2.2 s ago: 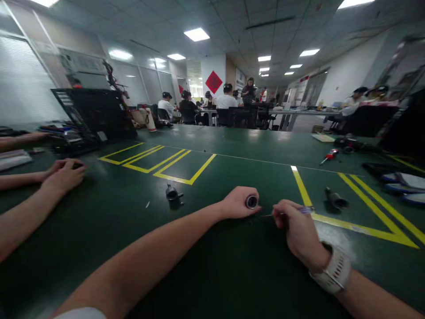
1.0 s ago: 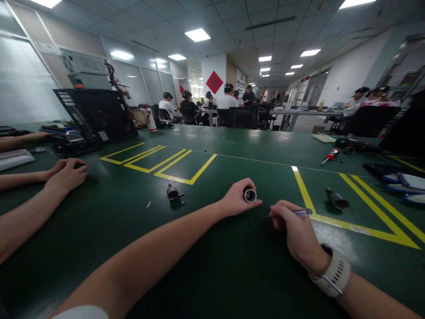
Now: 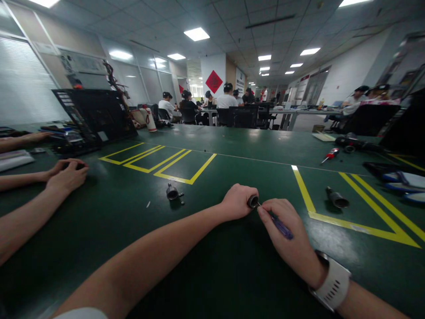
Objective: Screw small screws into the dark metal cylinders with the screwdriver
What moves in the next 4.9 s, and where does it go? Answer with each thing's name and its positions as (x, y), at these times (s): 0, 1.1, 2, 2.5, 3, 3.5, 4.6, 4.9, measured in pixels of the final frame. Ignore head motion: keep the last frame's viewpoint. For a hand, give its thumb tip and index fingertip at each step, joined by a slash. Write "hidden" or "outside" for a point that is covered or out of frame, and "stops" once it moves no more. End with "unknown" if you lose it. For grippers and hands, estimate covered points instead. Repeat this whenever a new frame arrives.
purple-handled screwdriver: (276, 222) (291, 210) (291, 211) (289, 208) (291, 209) (295, 213) (277, 209) (274, 210)
dark metal cylinder: (252, 201) (252, 201) (253, 203) (251, 199) (252, 200) (254, 205) (240, 184) (235, 219)
left hand: (255, 205)/(254, 205) (259, 206)/(255, 205) (257, 207)/(256, 206) (262, 206)/(255, 204) (258, 204)/(254, 204) (258, 206)/(256, 206) (257, 185)/(245, 182) (254, 225)/(240, 213)
right hand: (260, 213)/(258, 215) (272, 201)/(268, 208) (271, 202)/(269, 210) (271, 198)/(269, 204) (273, 200)/(271, 207) (272, 202)/(272, 210) (261, 202)/(257, 203) (257, 206)/(255, 205)

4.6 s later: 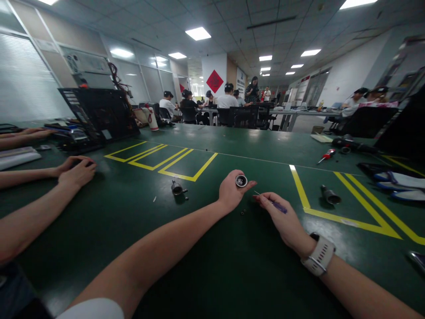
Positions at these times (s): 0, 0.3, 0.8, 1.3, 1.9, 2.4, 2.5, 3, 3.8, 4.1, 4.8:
purple-handled screwdriver: (274, 203) (271, 205) (258, 213) (251, 219) (246, 229) (256, 215) (258, 212) (250, 215) (201, 178) (202, 174) (226, 199)
dark metal cylinder: (240, 181) (236, 211) (234, 258) (237, 234) (237, 218) (249, 210) (250, 207) (242, 210) (206, 184) (197, 177) (204, 179)
dark metal cylinder: (330, 196) (330, 196) (330, 196) (330, 196) (330, 196) (330, 196) (330, 196) (330, 196) (330, 196) (330, 196) (301, 210)
left hand: (256, 182)/(245, 179) (253, 217)/(241, 207) (251, 287)/(235, 251) (247, 266)/(243, 224) (214, 200)/(212, 193) (188, 180)/(186, 181) (190, 180)/(188, 181) (204, 193)/(205, 190) (243, 285)/(240, 277) (242, 287)/(241, 280) (242, 275)/(248, 270)
right hand: (260, 197)/(256, 198) (256, 200)/(254, 200) (246, 215)/(247, 212) (239, 225)/(240, 219) (237, 235)/(235, 226) (250, 219)/(248, 213) (251, 216)/(250, 210) (241, 218)/(241, 211) (194, 178)/(196, 173) (196, 175)/(198, 170) unknown

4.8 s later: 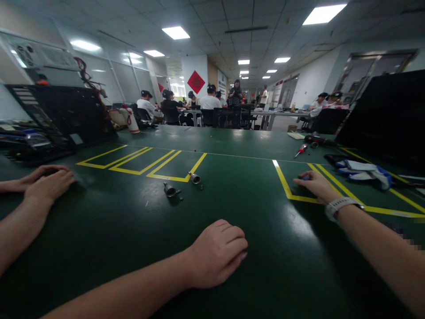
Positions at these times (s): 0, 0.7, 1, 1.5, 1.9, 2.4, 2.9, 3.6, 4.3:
purple-handled screwdriver: (221, 194) (268, 230) (277, 243) (297, 237) (305, 234) (319, 237) (305, 243) (323, 287) (299, 295)
dark metal cylinder: (286, 198) (260, 217) (256, 236) (261, 238) (263, 224) (247, 215) (248, 217) (252, 228) (250, 230)
left hand: (243, 256)/(248, 251) (246, 248)/(252, 235) (264, 255)/(270, 232) (265, 253)/(271, 240) (262, 253)/(273, 250) (247, 216)/(244, 207) (243, 214)/(245, 203) (254, 233)/(253, 215) (255, 238)/(256, 218)

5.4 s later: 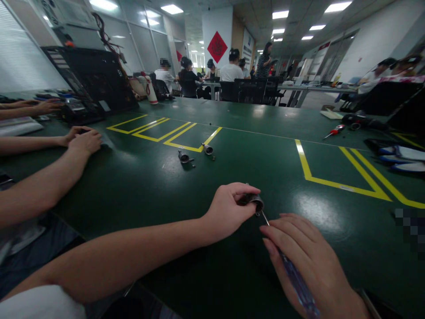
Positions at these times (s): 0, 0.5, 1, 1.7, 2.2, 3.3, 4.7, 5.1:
purple-handled screwdriver: (290, 268) (289, 267) (288, 268) (310, 213) (309, 224) (325, 264) (292, 264) (294, 264)
dark metal cylinder: (254, 203) (255, 203) (255, 204) (252, 192) (258, 194) (256, 197) (255, 202) (256, 205)
left hand: (258, 207)/(263, 194) (259, 207)/(263, 193) (260, 207)/(264, 193) (254, 198)/(258, 183) (262, 201)/(263, 185) (259, 201)/(262, 186) (259, 204)/(263, 193) (259, 206)/(265, 197)
right hand: (272, 243)/(260, 235) (273, 245)/(260, 235) (270, 242)/(258, 233) (287, 203)/(280, 215) (282, 214)/(281, 235) (292, 238)/(277, 232) (272, 241)/(259, 234) (273, 242)/(260, 235)

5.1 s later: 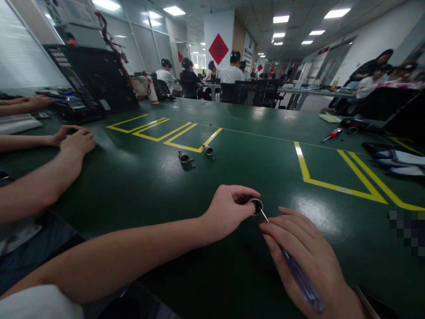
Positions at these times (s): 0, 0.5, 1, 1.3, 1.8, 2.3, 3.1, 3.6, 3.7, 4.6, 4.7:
purple-handled screwdriver: (292, 264) (315, 212) (311, 224) (330, 247) (317, 256) (308, 258) (302, 264) (311, 267) (321, 263) (285, 161) (279, 157)
dark metal cylinder: (255, 206) (253, 188) (256, 188) (258, 190) (264, 204) (260, 209) (257, 210) (253, 205) (253, 198) (248, 156) (245, 154)
left hand: (259, 207)/(264, 198) (256, 199)/(256, 179) (258, 197)/(254, 181) (261, 200)/(258, 183) (267, 210)/(270, 196) (261, 211)/(268, 199) (257, 209)/(267, 199) (256, 206)/(264, 196) (255, 207)/(262, 187) (257, 164)/(251, 158) (254, 160)/(248, 158)
right hand: (272, 242)/(259, 235) (298, 204)/(300, 228) (283, 218)/(285, 242) (298, 234)/(291, 251) (285, 235)/(274, 227) (277, 239)/(267, 233) (274, 240)/(263, 233) (282, 244)/(269, 236) (288, 239)/(275, 230) (273, 154)/(273, 160) (268, 150)/(267, 157)

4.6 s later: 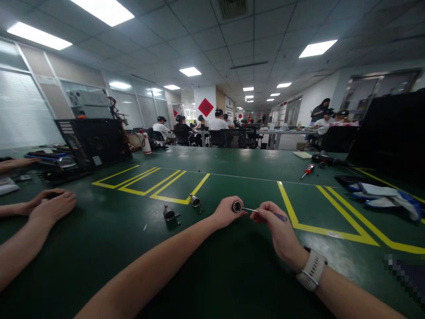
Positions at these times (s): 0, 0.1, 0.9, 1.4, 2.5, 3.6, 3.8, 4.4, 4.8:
purple-handled screwdriver: (269, 214) (263, 209) (261, 214) (260, 216) (260, 213) stops
right hand: (257, 208)/(258, 213) (253, 203)/(253, 210) (252, 208)/(249, 213) (248, 211)/(246, 216) (253, 207)/(250, 212) (252, 207)/(251, 214) stops

